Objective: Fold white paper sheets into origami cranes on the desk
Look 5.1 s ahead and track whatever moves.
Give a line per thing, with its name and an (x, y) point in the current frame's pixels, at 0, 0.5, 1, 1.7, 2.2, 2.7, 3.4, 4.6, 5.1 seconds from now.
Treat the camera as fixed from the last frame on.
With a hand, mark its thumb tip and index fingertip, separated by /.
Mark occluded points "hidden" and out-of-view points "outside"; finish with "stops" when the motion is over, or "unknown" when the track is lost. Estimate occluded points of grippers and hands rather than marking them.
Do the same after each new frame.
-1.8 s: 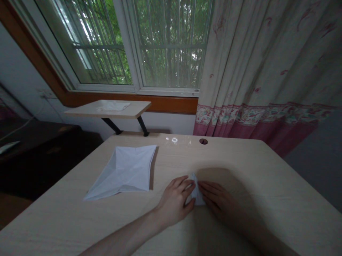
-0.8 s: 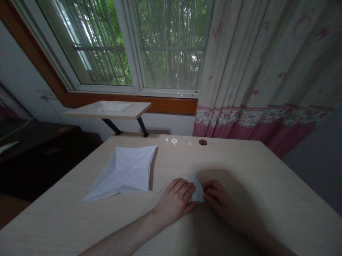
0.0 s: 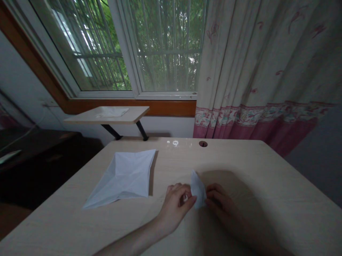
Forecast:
white origami paper crane: (198, 191) (198, 192) (198, 191) (200, 195) (204, 195) (202, 193) (202, 195) (202, 201) (203, 201)
left hand: (196, 196)/(191, 202) (195, 200)/(191, 208) (200, 202)/(195, 208) (201, 204)/(198, 208) (199, 202)/(202, 199) (195, 198)/(195, 187) (194, 199)/(199, 196) (197, 204)/(201, 206) (198, 204)/(199, 211)
right hand: (208, 198)/(206, 204) (204, 203)/(195, 201) (207, 204)/(199, 203) (204, 213)/(198, 207) (208, 205)/(202, 204) (206, 205)/(200, 203) (207, 209)/(204, 198) (207, 207)/(200, 202) (207, 207)/(205, 209)

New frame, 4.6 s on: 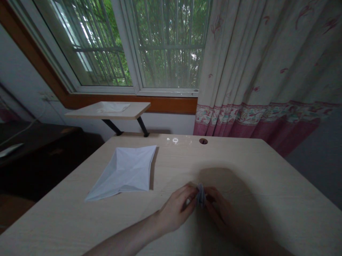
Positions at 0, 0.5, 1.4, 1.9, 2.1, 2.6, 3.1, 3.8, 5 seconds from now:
white origami paper crane: (201, 196) (202, 196) (200, 200) (198, 192) (196, 186) (198, 181) (198, 186) (198, 186) (200, 189)
left hand: (196, 199)/(200, 201) (197, 199)/(198, 205) (194, 201)/(196, 205) (188, 180)/(188, 190) (185, 177)/(185, 187) (182, 173)/(180, 181) (186, 177)/(184, 186) (188, 181)/(188, 192) (193, 188)/(192, 180)
right hand: (206, 202)/(199, 197) (205, 202)/(204, 204) (210, 200)/(206, 198) (211, 189)/(208, 195) (211, 184)/(210, 190) (217, 178)/(220, 188) (216, 180)/(215, 179) (211, 191)/(209, 187) (212, 190)/(209, 193)

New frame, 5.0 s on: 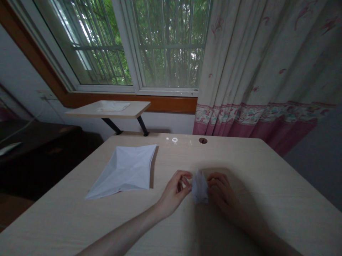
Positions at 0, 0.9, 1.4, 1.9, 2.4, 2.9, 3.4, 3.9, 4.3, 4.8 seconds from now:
white origami paper crane: (200, 188) (199, 189) (199, 189) (201, 190) (201, 189) (202, 190) (209, 179) (229, 165) (245, 165) (246, 164)
left hand: (193, 187)/(192, 178) (189, 194)/(192, 189) (190, 198)/(193, 193) (194, 191)/(196, 189) (195, 192)/(196, 192) (197, 195)/(198, 192) (195, 194)/(206, 193) (217, 175)/(222, 176) (229, 168)/(237, 165) (232, 170)/(238, 155)
right hand: (211, 188)/(208, 191) (210, 191)/(208, 195) (210, 191)/(208, 194) (211, 193)/(209, 196) (211, 194)/(208, 197) (210, 197)/(205, 201) (220, 180)/(218, 184) (236, 169)/(236, 172) (249, 167)/(248, 171) (248, 167)/(249, 166)

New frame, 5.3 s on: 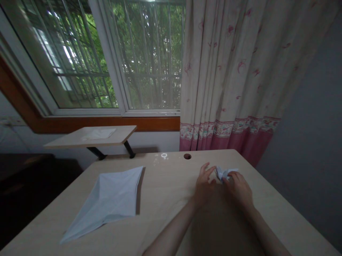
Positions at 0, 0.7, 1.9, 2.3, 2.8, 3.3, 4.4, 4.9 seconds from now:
creased white paper sheet: (113, 196) (113, 196) (113, 196) (113, 196) (117, 198) (117, 198) (149, 187) (178, 197)
left hand: (212, 183)/(216, 168) (190, 179)/(194, 168) (113, 187)/(117, 181) (110, 193)/(105, 184) (113, 194)/(110, 186) (98, 200)/(107, 191) (132, 181)/(137, 177) (158, 193)/(164, 189)
right hand: (226, 177)/(227, 177) (225, 174)/(230, 168) (142, 188)/(142, 184) (136, 196)/(134, 186) (139, 200)/(132, 189) (137, 201)/(129, 193) (173, 181)/(171, 183) (202, 192)/(198, 194)

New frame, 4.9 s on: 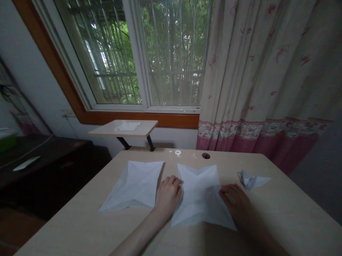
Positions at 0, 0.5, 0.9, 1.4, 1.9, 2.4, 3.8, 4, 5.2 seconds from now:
creased white paper sheet: (199, 195) (202, 199) (201, 198) (202, 200) (203, 203) (203, 202) (204, 205) (204, 206) (204, 217)
left hand: (177, 187)/(182, 184) (182, 194)/(190, 191) (179, 198)/(193, 194) (190, 196)/(194, 195) (188, 198)/(191, 187) (185, 194)/(189, 184) (184, 191)/(172, 169) (175, 186)/(176, 172) (200, 214)/(203, 215)
right hand: (223, 195)/(219, 196) (224, 197)/(219, 195) (227, 205)/(211, 196) (226, 204)/(213, 197) (222, 198)/(217, 189) (223, 197)/(220, 183) (230, 195)/(236, 176) (238, 195)/(236, 177) (218, 220)/(208, 211)

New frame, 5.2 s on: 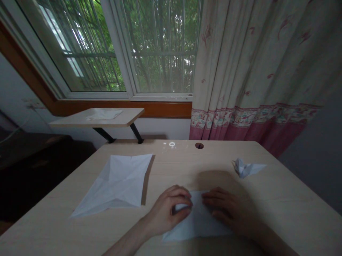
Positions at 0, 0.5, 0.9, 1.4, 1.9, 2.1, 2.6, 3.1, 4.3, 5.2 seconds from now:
creased white paper sheet: (197, 214) (197, 209) (196, 200) (195, 197) (195, 198) (194, 197) (194, 198) (195, 198) stops
left hand: (192, 210)/(196, 210) (192, 215)/(198, 207) (180, 203)/(196, 193) (193, 204)/(194, 185) (192, 203)/(194, 184) (190, 205)/(193, 184) (191, 207)/(193, 184) (191, 206)/(189, 181) (187, 215)/(193, 189) (185, 203)/(191, 199)
right hand: (212, 213)/(202, 204) (208, 213)/(198, 198) (210, 204)/(198, 188) (201, 205)/(196, 185) (202, 205)/(197, 185) (202, 205)/(199, 185) (202, 208)/(198, 186) (203, 208)/(200, 184) (208, 217)/(201, 186) (212, 210)/(204, 194)

